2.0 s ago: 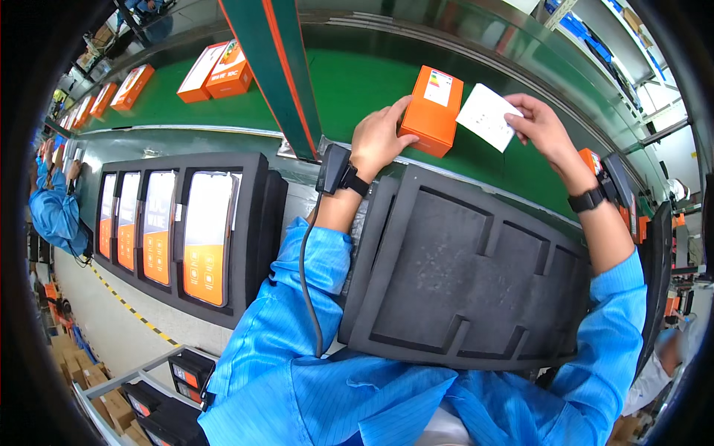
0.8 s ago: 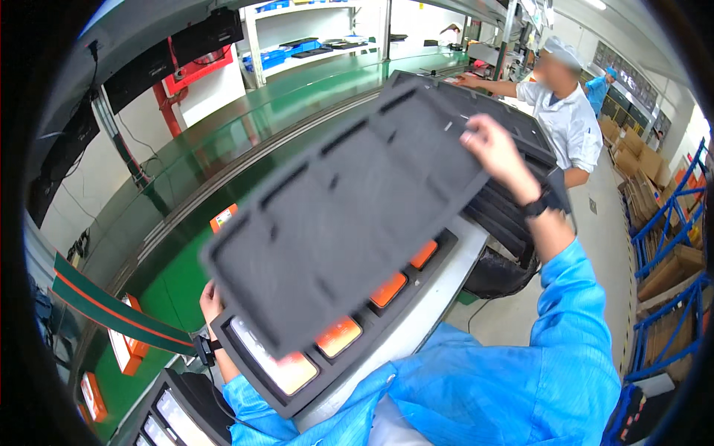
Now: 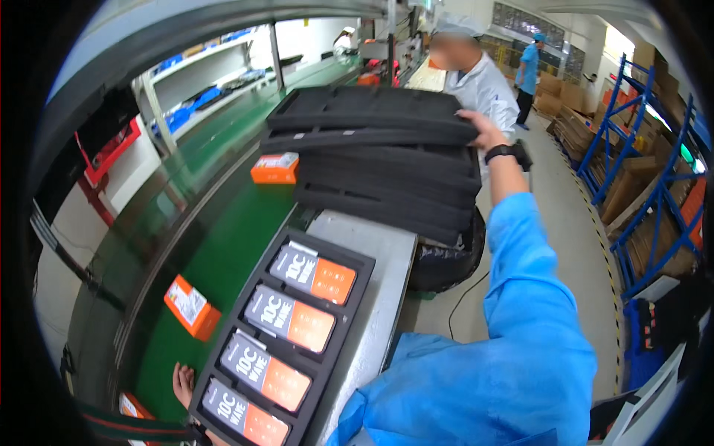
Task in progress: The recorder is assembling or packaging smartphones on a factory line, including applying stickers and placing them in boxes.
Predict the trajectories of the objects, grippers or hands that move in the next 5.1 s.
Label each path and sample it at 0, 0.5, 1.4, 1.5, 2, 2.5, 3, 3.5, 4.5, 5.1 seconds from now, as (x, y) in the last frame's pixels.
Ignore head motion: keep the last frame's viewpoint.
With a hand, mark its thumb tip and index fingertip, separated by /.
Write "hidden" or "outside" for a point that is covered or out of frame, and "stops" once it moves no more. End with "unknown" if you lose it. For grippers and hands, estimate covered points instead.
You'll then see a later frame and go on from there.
black foam tray: (368, 109) (388, 128) stops
smartphone in printed film: (245, 415) (245, 415) (237, 408) (229, 414) (216, 424) (220, 427) (137, 310) (120, 357) (145, 366) (145, 370)
white barcode label: hidden hidden (217, 405) (217, 402) (218, 385) (219, 368) (206, 273) (216, 312) (213, 321) (210, 326)
orange phone box: hidden (140, 400) (140, 400) (140, 400) (140, 400) (140, 400) (140, 400) (140, 400) (140, 400) (150, 334)
left hand: (180, 372)/(178, 363) (196, 415)/(189, 397) (236, 414)/(234, 397) (234, 427)/(226, 409) (233, 441)/(222, 427) (232, 440)/(221, 420) (127, 320)/(128, 309) (122, 365)/(125, 370) (127, 373)/(131, 380) (163, 326)/(148, 332)
right hand: (463, 130)/(460, 114) (380, 155)/(369, 138) (214, 331)/(213, 333) (216, 341)/(214, 342) (242, 384)/(219, 374) (228, 346)/(220, 342) (219, 259)/(209, 249) (228, 295)/(213, 291) (222, 304)/(210, 302) (217, 306)/(206, 304)

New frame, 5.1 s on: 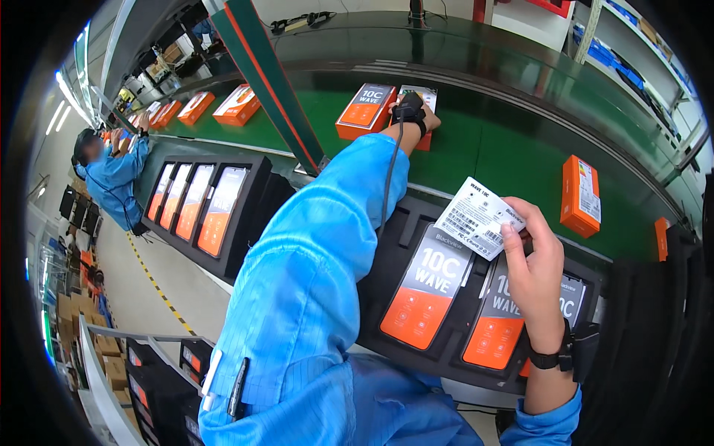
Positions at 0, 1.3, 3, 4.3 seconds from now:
white barcode label: (479, 219) (540, 217) (508, 195) (508, 195)
orange phone box: (418, 111) (417, 110) (508, 193) (508, 193)
smartphone in printed film: (427, 287) (427, 287) (427, 287) (444, 292)
left hand: (429, 119)/(412, 101) (418, 90)/(419, 94) (444, 182)/(437, 190) (425, 274)/(424, 289)
right hand: (509, 226)/(506, 205) (540, 217)/(541, 199) (548, 212)/(559, 188) (526, 220)/(517, 213)

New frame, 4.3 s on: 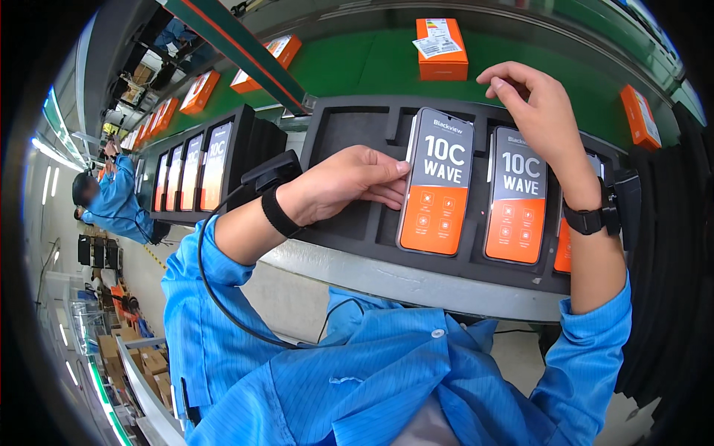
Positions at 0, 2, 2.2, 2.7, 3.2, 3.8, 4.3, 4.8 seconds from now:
smartphone in printed film: (436, 182) (382, 84) (382, 86) outside (296, 19) (305, 37) (318, 43) (324, 39)
left hand: (406, 162)/(413, 183) (342, 85)/(370, 85) (339, 82)/(363, 81) outside (288, 10)/(279, 13) (283, 26)/(274, 32) (295, 36)/(289, 43) (309, 18)/(306, 33)
right hand: (499, 81)/(489, 80) (455, 154)/(456, 138) (453, 154)/(455, 139) (454, 159)/(455, 140) (463, 163)/(460, 152) (453, 168)/(449, 153) (455, 162)/(450, 152) (453, 156)/(449, 150)

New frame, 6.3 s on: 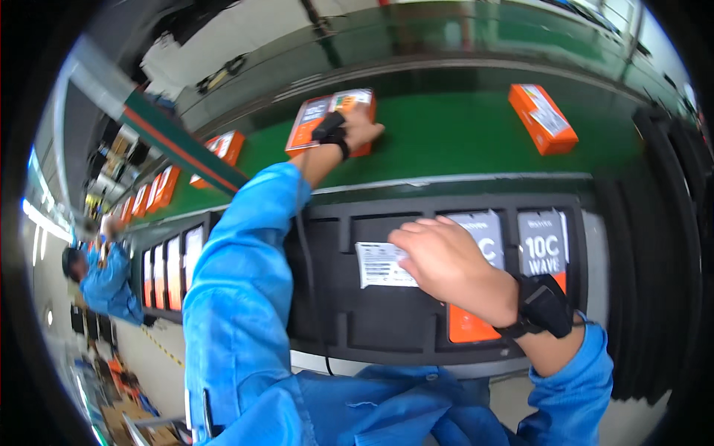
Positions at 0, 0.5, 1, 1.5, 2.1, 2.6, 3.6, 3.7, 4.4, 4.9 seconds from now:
white barcode label: (385, 265) (392, 265) (386, 265) (402, 197) (383, 125) (433, 131) stops
orange phone box: (353, 115) (376, 82) (344, 118) (332, 123) (413, 130) stops
smartphone in printed film: (475, 273) (475, 273) (475, 273) (475, 273) (475, 273) (475, 273) (475, 277) (449, 260) (330, 146) (269, 112)
white barcode label: hidden hidden hidden hidden hidden hidden hidden (491, 242) (469, 248) (458, 263)
left hand: (379, 127)/(364, 110) (378, 116)/(378, 84) (353, 121)/(347, 97) (319, 110)/(315, 102) (332, 143)/(338, 133) (226, 144)/(261, 116) (448, 270)/(457, 275) (409, 250)/(427, 253) (294, 145)/(313, 141) (248, 112)/(247, 120)
right hand: (408, 259)/(406, 248) (415, 260)/(409, 253) (419, 255)/(409, 252) (425, 204)/(428, 181) (394, 120)/(399, 98) (504, 164)/(503, 139) (523, 160)/(512, 158) (506, 189)/(501, 184) (491, 264)/(484, 228) (474, 273)/(468, 245)

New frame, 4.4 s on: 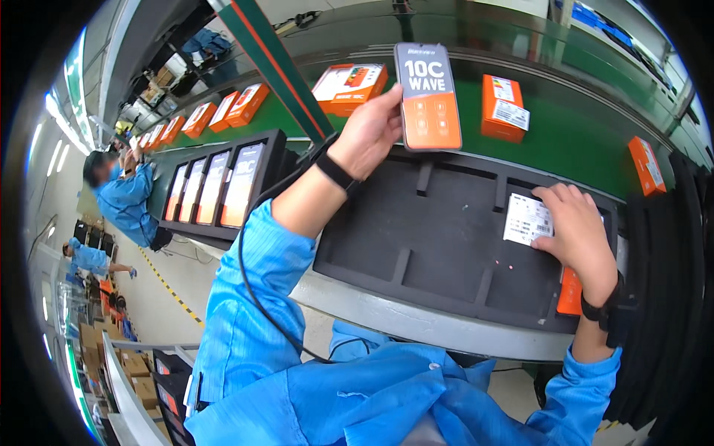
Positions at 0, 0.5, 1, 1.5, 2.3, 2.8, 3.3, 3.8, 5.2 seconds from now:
smartphone in printed film: (427, 97) (349, 62) (337, 78) (350, 84) hidden hidden hidden hidden hidden
white barcode label: (529, 221) (518, 231) (489, 237) (488, 238) (484, 237) (489, 240) (499, 218) (459, 80) (456, 99)
orange phone box: (360, 88) (360, 88) (360, 88) (360, 88) (362, 78) (370, 88) (393, 85) (444, 93) (444, 93)
smartphone in printed film: (575, 281) (575, 281) (575, 281) (575, 281) (575, 281) (575, 281) (575, 281) (575, 281) (560, 255)
left hand: (396, 85)/(412, 89) (328, 56)/(325, 63) (325, 65)/(321, 72) (352, 67)/(338, 75) (375, 76)/(361, 63) (385, 97)/(374, 76) (369, 81)/(376, 79) (375, 117)/(379, 108) (540, 253)/(542, 255)
right hand: (543, 241)/(546, 205) (529, 244)/(532, 215) (502, 240)/(503, 218) (498, 242)/(498, 216) (497, 243)/(497, 215) (502, 238)/(499, 215) (507, 217)/(502, 194) (460, 76)/(462, 66) (615, 253)/(611, 242)

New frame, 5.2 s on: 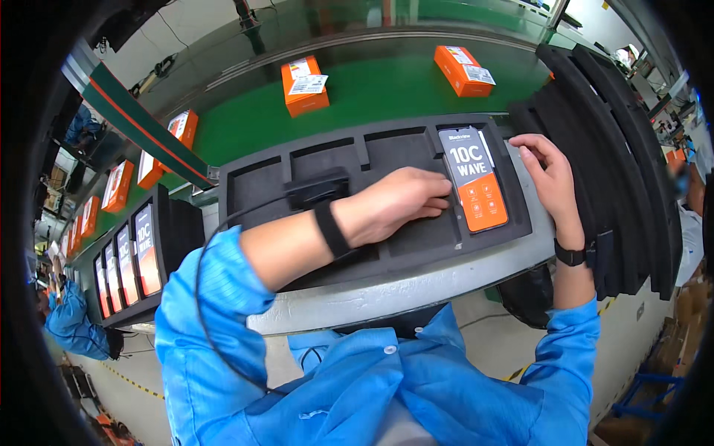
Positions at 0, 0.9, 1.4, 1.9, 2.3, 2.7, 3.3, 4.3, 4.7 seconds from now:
smartphone in printed film: (473, 178) (367, 108) (289, 95) (295, 64) (221, 66) (223, 73) (183, 109) (217, 119) (218, 110)
white barcode label: hidden (460, 152) (442, 112) (418, 79) (390, 87) stops
orange phone box lid: (182, 132) (182, 132) (182, 132) (182, 132) (182, 132) (182, 132) (182, 132) (182, 132) (285, 78)
left hand: (449, 178)/(453, 182) (332, 106)/(353, 105) (268, 98)/(286, 95) (260, 68)/(277, 62) (206, 65)/(210, 63) (203, 70)/(202, 75) (174, 103)/(171, 106) (204, 110)/(201, 115) (287, 91)/(266, 72)
right hand: (527, 150)/(518, 143) (481, 164)/(471, 133) (460, 115)/(454, 97) (426, 85)/(426, 77) (406, 86)/(405, 82) stops

